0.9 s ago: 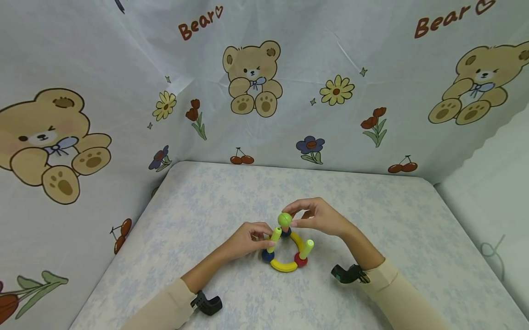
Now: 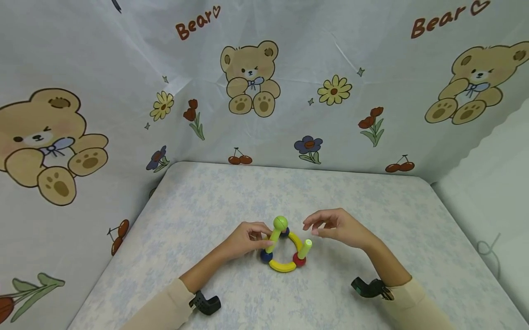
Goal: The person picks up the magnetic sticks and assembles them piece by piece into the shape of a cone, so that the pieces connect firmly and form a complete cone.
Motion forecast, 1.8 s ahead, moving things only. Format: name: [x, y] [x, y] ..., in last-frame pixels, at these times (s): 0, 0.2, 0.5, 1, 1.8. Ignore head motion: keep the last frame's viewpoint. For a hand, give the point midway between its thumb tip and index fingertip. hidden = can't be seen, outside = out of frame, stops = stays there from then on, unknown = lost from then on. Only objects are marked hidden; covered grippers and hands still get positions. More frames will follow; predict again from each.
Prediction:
light green magnetic stick: [305, 248] [305, 248] [304, 249] [299, 245] [294, 244]
left hand: [277, 242] [275, 236] [277, 230] [280, 232] [282, 234]
right hand: [312, 229] [316, 242] [310, 246] [302, 246] [297, 243]

